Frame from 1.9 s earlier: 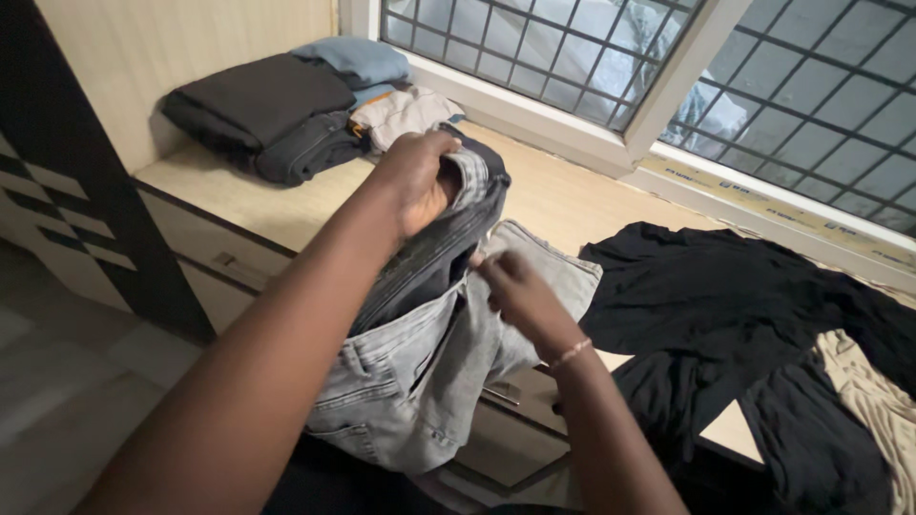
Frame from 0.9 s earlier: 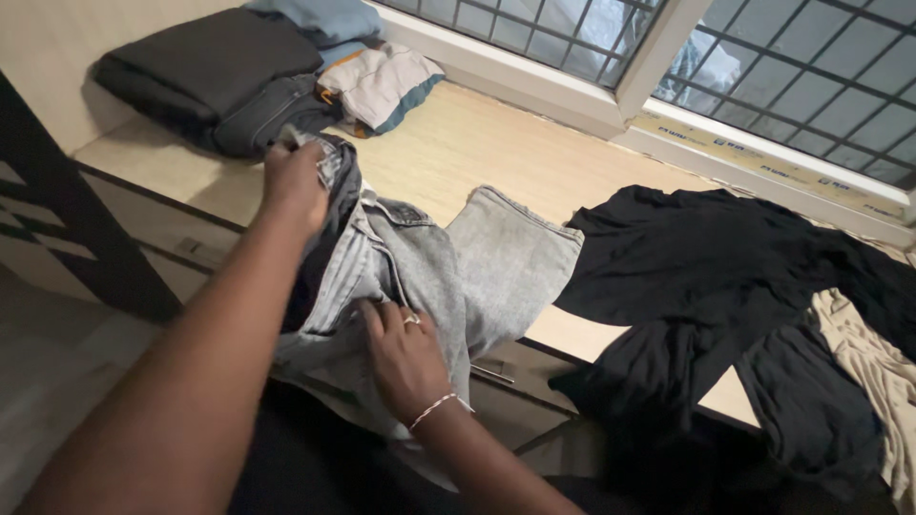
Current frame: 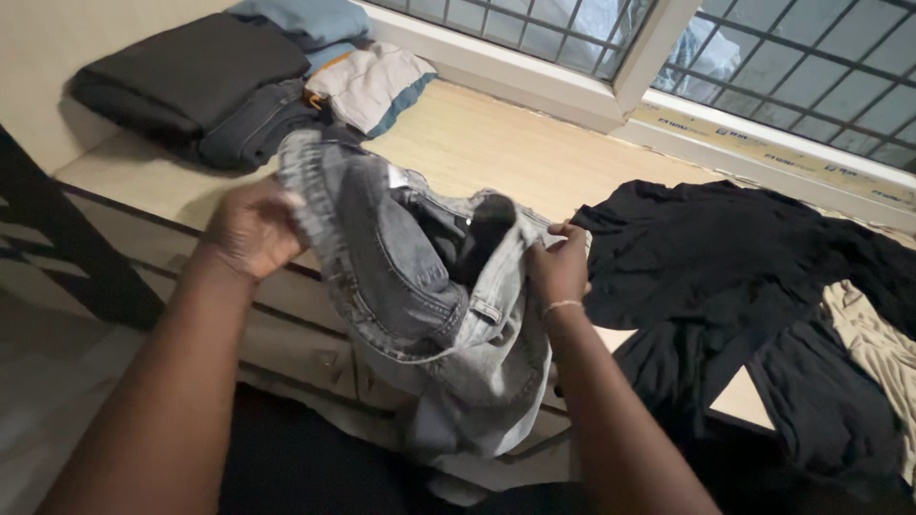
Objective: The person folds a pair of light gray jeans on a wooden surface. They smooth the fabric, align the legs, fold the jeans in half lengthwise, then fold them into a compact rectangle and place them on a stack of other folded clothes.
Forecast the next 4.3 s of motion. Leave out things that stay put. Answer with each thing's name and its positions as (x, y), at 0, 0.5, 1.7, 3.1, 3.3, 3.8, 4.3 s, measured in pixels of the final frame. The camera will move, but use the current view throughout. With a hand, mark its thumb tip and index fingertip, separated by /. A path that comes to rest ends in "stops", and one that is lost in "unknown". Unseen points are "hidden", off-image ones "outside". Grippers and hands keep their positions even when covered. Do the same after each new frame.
light gray jeans: (458, 315) (471, 333) (452, 322) (487, 236) (485, 249) (472, 249) (471, 241)
left hand: (293, 190)/(331, 167) (425, 228)/(428, 242) (399, 219)/(391, 204) (236, 49)/(302, 37) (348, 83)/(307, 54) (448, 171)/(428, 132) (455, 152)/(436, 120)
right hand: (534, 245)/(554, 235) (488, 265)/(516, 258) (600, 237)/(586, 234) (775, 91)/(756, 78) (694, 117)/(733, 98) (505, 180)/(543, 160) (504, 156)/(538, 142)

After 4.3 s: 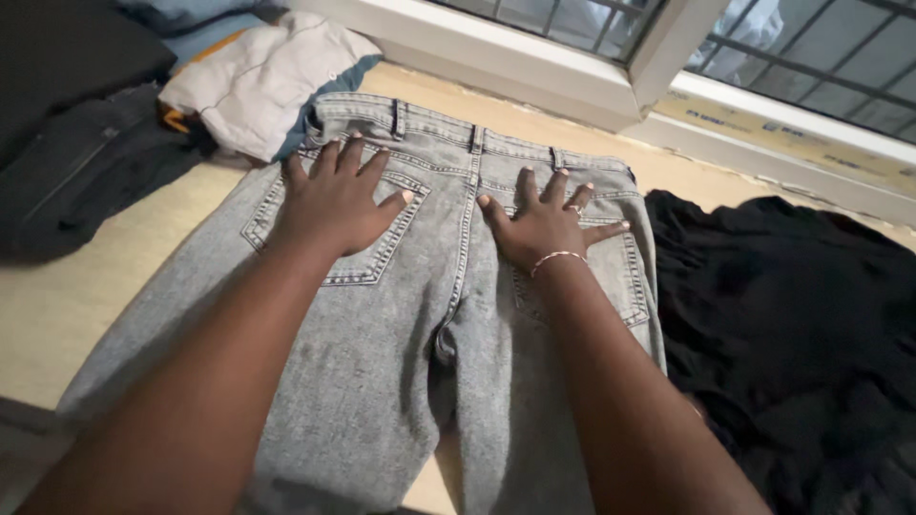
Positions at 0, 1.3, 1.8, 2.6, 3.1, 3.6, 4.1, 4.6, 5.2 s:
light gray jeans: (437, 322) (424, 326) (411, 347) (471, 372) (474, 389) (477, 392) (546, 377) (525, 392) (429, 433)
left hand: (407, 195)/(382, 147) (358, 223)/(333, 175) (278, 209)/(267, 192) (463, 289)/(453, 267) (461, 313)/(450, 274) (417, 374)/(374, 357) outside (465, 417)/(421, 365) (327, 333)/(302, 312)
right hand: (480, 198)/(529, 167) (488, 201)/(529, 169) (477, 228)/(523, 195) (496, 246)/(516, 211) (478, 238)/(496, 260) (490, 215)/(482, 220) (628, 200)/(609, 212) (580, 268)/(614, 253) (510, 270)/(499, 282)

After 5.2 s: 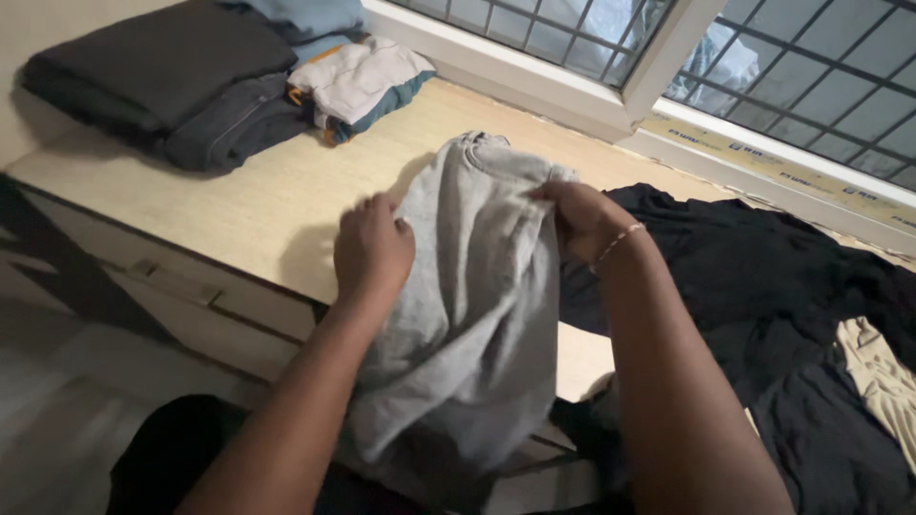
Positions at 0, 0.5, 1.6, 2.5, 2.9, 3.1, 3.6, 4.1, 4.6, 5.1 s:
light gray jeans: (465, 308) (452, 326) (396, 188) (425, 194) (420, 193) (423, 197) (418, 202) (428, 224) (431, 213) (471, 218)
left hand: (409, 218)/(392, 204) (482, 238)/(423, 174) (408, 265)/(414, 253) (423, 269)/(427, 257) (423, 259)/(423, 241) (417, 261)/(405, 239) (381, 266)/(361, 253) (426, 343)/(390, 342) (319, 317)/(296, 324) (367, 244)/(348, 238)
right hand: (531, 195)/(521, 207) (502, 97)/(482, 93) (593, 209)/(576, 209) (484, 227)/(489, 207) (450, 274)/(445, 231) (465, 259)/(447, 233) (469, 245)/(464, 228) (471, 239)/(467, 226) (477, 242)/(477, 225) (543, 248)/(549, 241)

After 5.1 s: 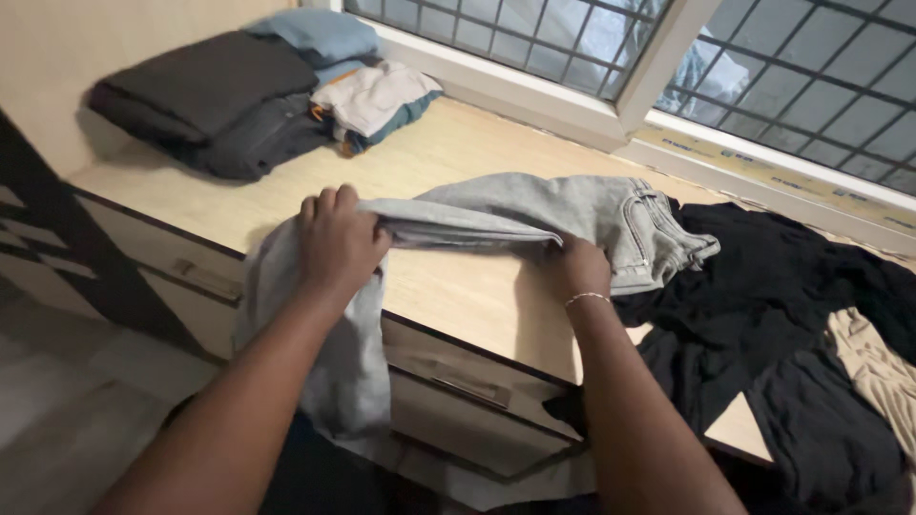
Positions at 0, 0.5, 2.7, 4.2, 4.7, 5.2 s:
light gray jeans: (479, 212) (471, 216) (522, 65) (439, 161) stops
left hand: (385, 232)/(368, 227) (391, 308)/(350, 253) unknown
right hand: (546, 241)/(552, 235) (530, 262)/(541, 230) (755, 177)/(766, 157) (390, 217)/(406, 179) (439, 193)/(440, 185) (429, 208)/(428, 193)

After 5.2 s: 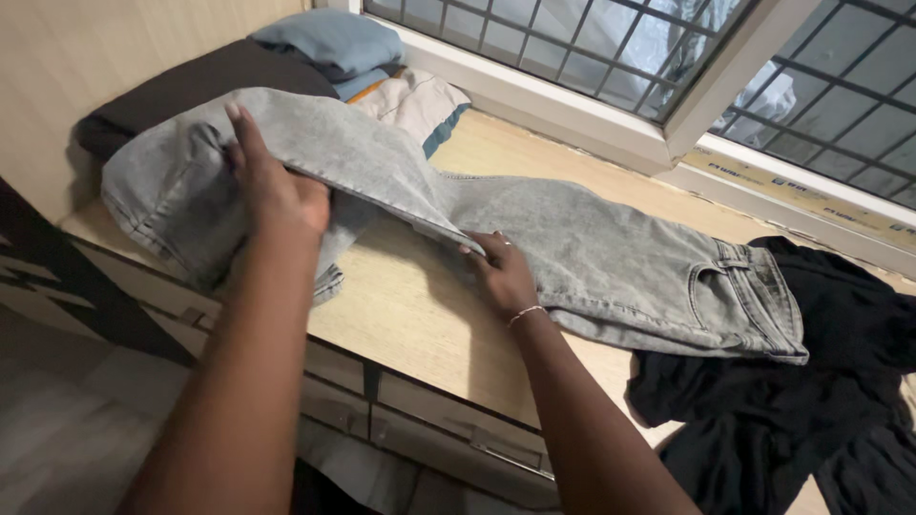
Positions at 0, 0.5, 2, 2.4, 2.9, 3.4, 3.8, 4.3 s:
light gray jeans: (479, 207) (474, 223) (455, 235) (461, 233) (462, 237) (458, 256) (472, 274) (463, 261)
left hand: (239, 110)/(243, 114) (234, 66)/(178, 29) (279, 294)/(257, 265) (232, 261)/(257, 289) (419, 338)/(414, 306) (393, 308)/(391, 297) (313, 294)/(310, 276) (225, 280)/(229, 260)
right hand: (464, 254)/(462, 236) (457, 271)/(449, 258) (503, 268)/(496, 236) (480, 276)/(489, 261) (474, 289)/(475, 272) (460, 292)/(467, 297) (440, 358)/(440, 305) (573, 310)/(563, 296)

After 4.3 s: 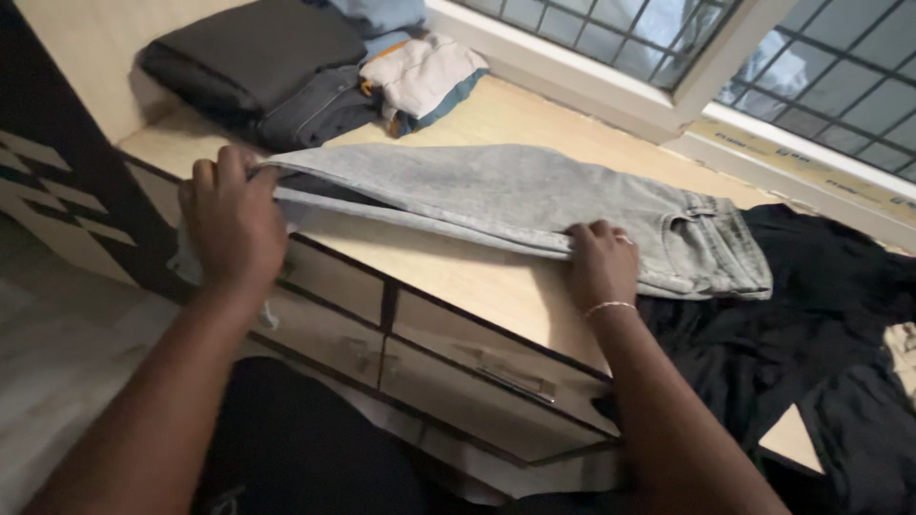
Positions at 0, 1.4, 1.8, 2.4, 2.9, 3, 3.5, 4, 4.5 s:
light gray jeans: (479, 193) (583, 172) (533, 175) (575, 193) (580, 184) stops
left hand: (267, 196)/(270, 179) (419, 100)/(425, 85) (388, 154)/(384, 144) (428, 169)/(416, 142) (389, 134)/(346, 106) (391, 122)/(348, 108) (337, 19)/(366, 36) (371, 114)/(395, 127) (421, 42)/(407, 10)
right hand: (576, 247)/(568, 235) (812, 324)/(780, 286) (706, 258)/(696, 237) (484, 215)/(509, 171) (504, 196)/(501, 190) (504, 195)/(501, 192) (505, 198)/(504, 200) (507, 195)/(509, 199) (512, 198)/(509, 194)

